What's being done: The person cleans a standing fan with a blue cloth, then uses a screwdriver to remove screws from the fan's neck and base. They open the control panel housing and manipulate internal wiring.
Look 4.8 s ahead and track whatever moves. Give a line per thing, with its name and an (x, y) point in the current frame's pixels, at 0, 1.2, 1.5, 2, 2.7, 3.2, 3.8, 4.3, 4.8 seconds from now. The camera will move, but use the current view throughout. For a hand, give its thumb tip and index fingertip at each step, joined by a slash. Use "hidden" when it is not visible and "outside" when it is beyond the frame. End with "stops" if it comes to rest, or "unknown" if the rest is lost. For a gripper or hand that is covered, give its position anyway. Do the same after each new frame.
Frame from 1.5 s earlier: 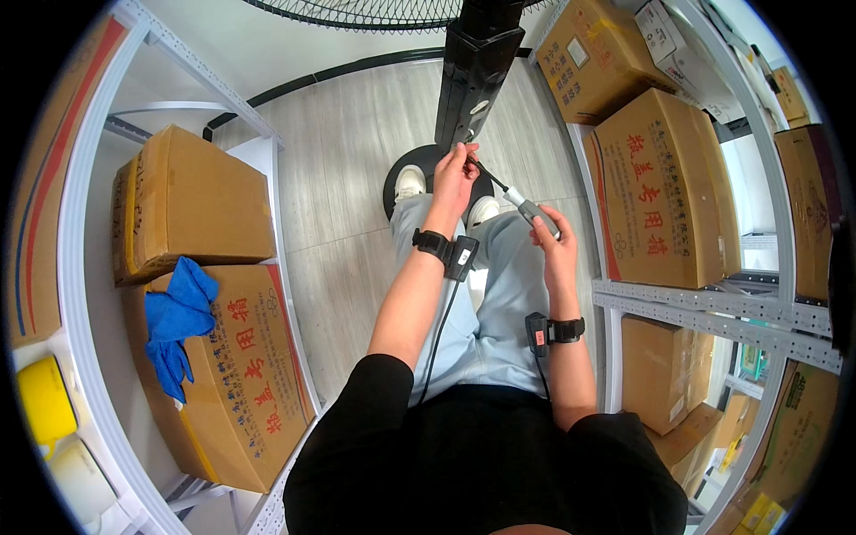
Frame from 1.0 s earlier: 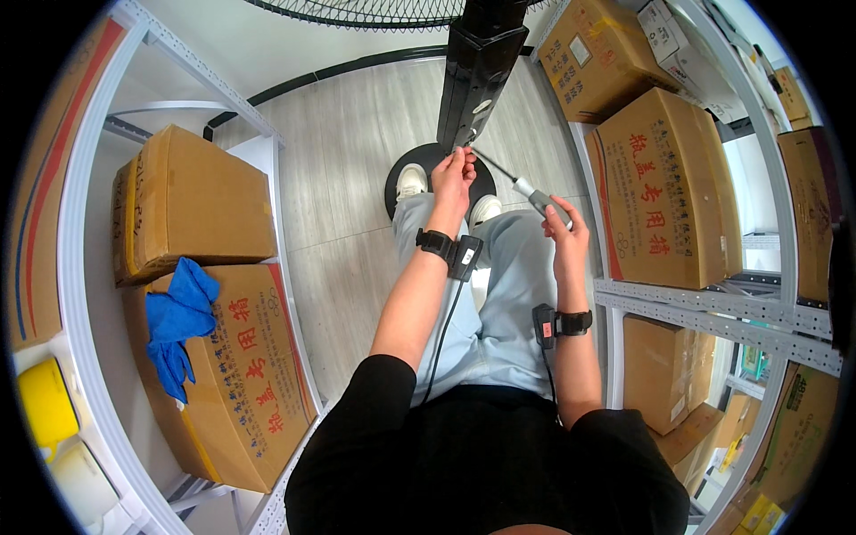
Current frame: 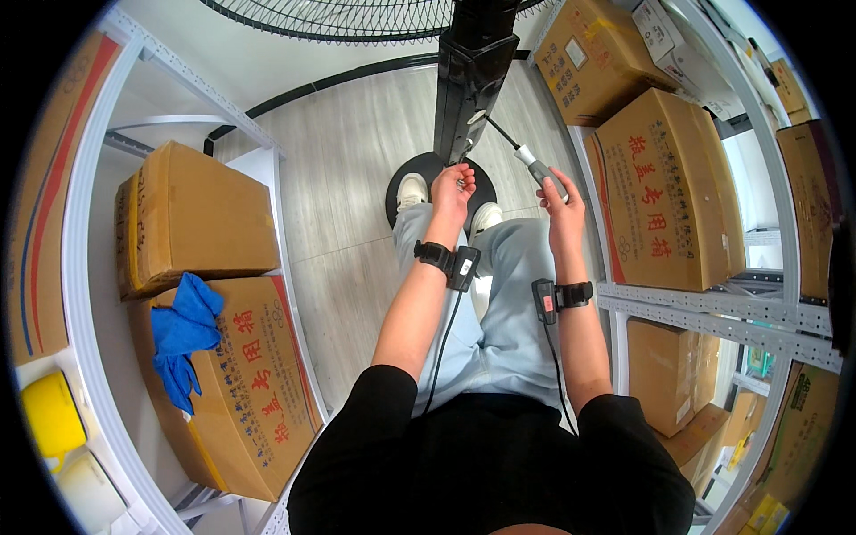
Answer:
left hand: (459, 171)/(464, 164) (518, 162)/(526, 162) (519, 160)/(528, 162) (522, 163)/(524, 172) stops
right hand: (547, 179)/(549, 171) (548, 173)/(545, 168) (551, 177)/(544, 180) (557, 182)/(551, 179) stops

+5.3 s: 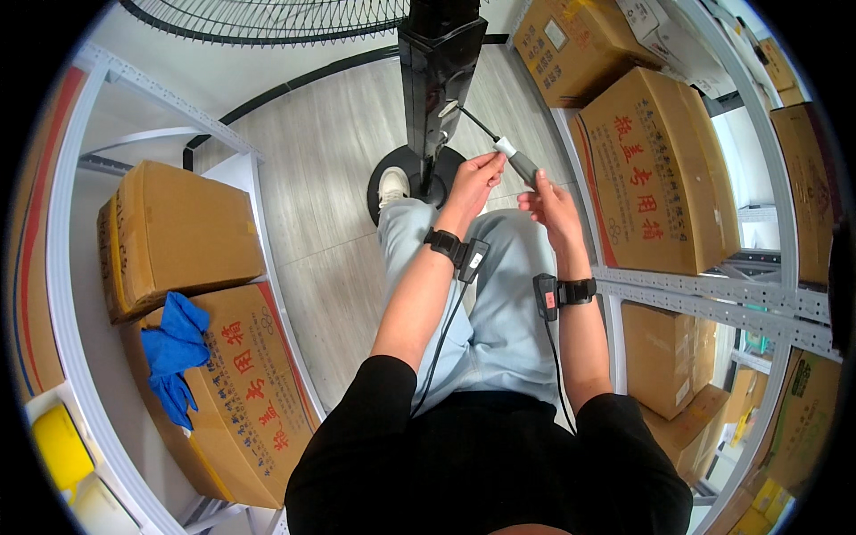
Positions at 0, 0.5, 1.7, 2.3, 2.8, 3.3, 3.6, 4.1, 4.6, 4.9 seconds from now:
gray and white handled screwdriver: (511, 152) (512, 153) (532, 173) (496, 196) (478, 190) (465, 192) stops
left hand: (500, 154)/(507, 162) (500, 155)/(506, 163) (469, 147)/(477, 137) (424, 160)/(430, 158) (429, 158)/(432, 156) (431, 162)/(438, 160) (430, 161)/(437, 160) (439, 157)/(439, 164) (445, 161)/(446, 167) (444, 159)/(446, 166)
right hand: (535, 173)/(531, 176) (544, 171)/(534, 170) (548, 194)/(552, 184) (513, 206)/(516, 201) (495, 200)/(498, 197) (486, 202)/(476, 211) (487, 201)/(476, 209) (479, 204)/(481, 197) (482, 207)/(482, 201) (485, 205)/(480, 206)

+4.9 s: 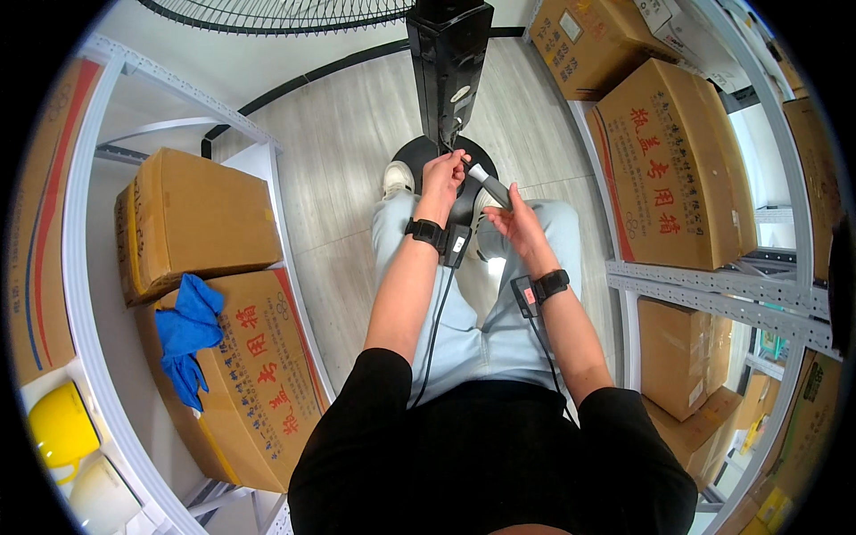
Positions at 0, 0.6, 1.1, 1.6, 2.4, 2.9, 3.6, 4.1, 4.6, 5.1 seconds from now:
gray and white handled screwdriver: (483, 178) (482, 181) (482, 180) (481, 180) (483, 181) (482, 181) (484, 182) (483, 183) (492, 187) (499, 197)
right hand: (500, 192)/(495, 194) (503, 193)/(496, 193) (508, 192)/(496, 191) (510, 190)/(496, 191) (511, 188)/(496, 187) (510, 190)/(495, 189) (510, 190)/(496, 188) (508, 191)/(494, 188) (512, 198)/(504, 190) (520, 209)/(514, 201)

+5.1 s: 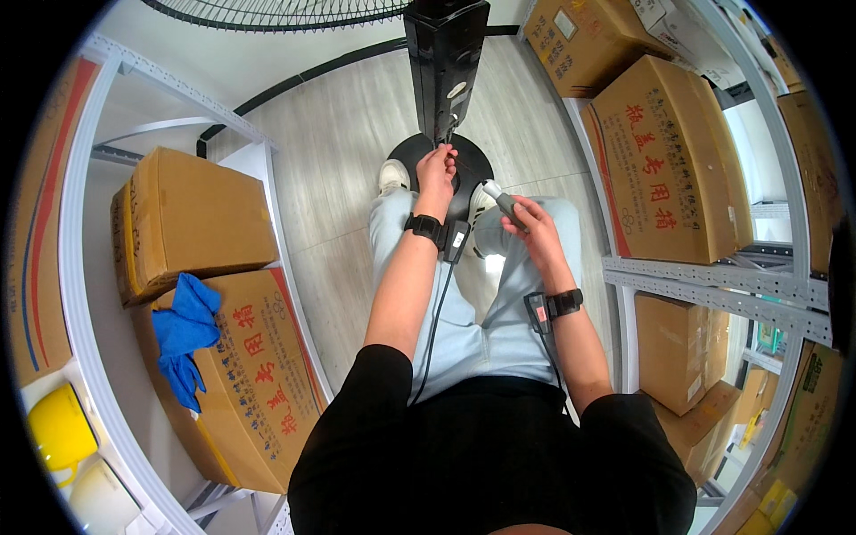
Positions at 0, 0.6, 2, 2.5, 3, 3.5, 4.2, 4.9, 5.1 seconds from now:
gray and white handled screwdriver: (496, 194) (509, 164) (505, 155) stops
left hand: (443, 144)/(450, 144) (460, 146)/(466, 140) (479, 130)/(485, 130) (479, 130)/(487, 131) (478, 130)/(484, 131) (478, 131)/(483, 130) (482, 129)/(481, 136) stops
right hand: (518, 206)/(512, 198) (527, 175)/(522, 170) (522, 167)/(517, 156) (521, 167)/(518, 154) (517, 171)/(515, 156) (516, 170)/(513, 156) (512, 175)/(516, 153) (526, 157)/(518, 158) (525, 161)/(515, 163)

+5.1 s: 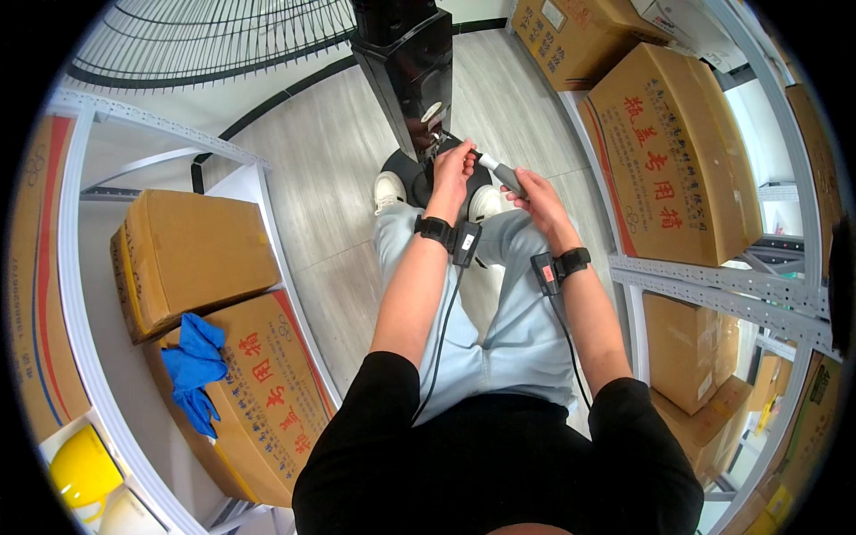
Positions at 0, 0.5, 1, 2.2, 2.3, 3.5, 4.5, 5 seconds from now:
gray and white handled screwdriver: (494, 166) (494, 168) (495, 168) (496, 169) (494, 169) (507, 175) (518, 142) (509, 127)
small metal screws: hidden hidden hidden hidden hidden (454, 160) (338, 231) hidden
left hand: (469, 139)/(473, 147) (469, 140)/(473, 147) (469, 142)/(472, 147) (468, 140)/(471, 145) (468, 141)/(470, 146) (449, 145)/(456, 139) (328, 216)/(337, 213) (221, 413)/(220, 407)
right hand: (516, 171)/(506, 173) (513, 172)/(505, 177) (517, 171)/(506, 173) (519, 173)/(506, 171) (519, 173)/(505, 171) (523, 180)/(516, 174) (528, 151)/(513, 147) (520, 138)/(505, 131)

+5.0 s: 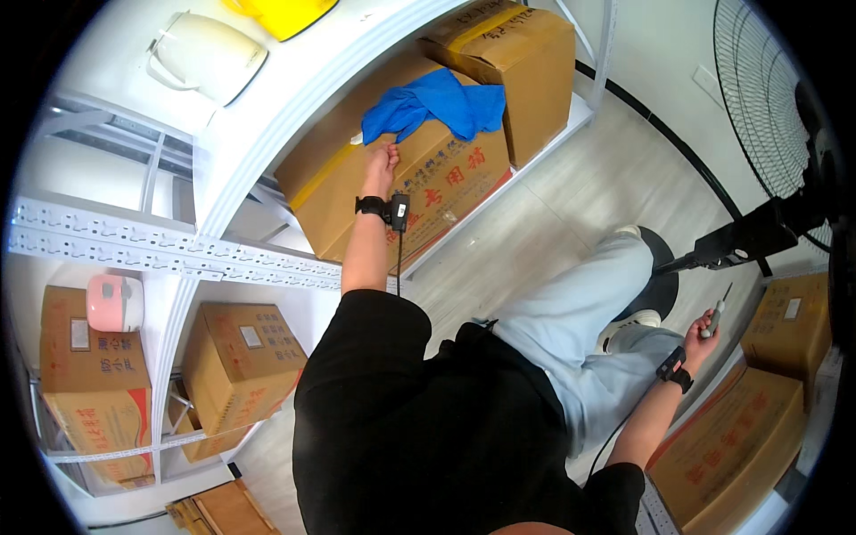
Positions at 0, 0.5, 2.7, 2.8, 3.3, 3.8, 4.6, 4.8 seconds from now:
gray and white handled screwdriver: (718, 310) (721, 315) (717, 325) (712, 318) stops
left hand: (386, 143)/(392, 140) (386, 147)/(388, 144) (543, 94)/(537, 75) (606, 122)/(604, 108) (733, 204)/(739, 215) (730, 202)/(736, 222) (728, 188)/(736, 210) (728, 194)/(736, 211)
right hand: (715, 322)/(714, 309) (717, 328)/(715, 312) (715, 336)/(711, 323) (712, 331)/(706, 317) stops

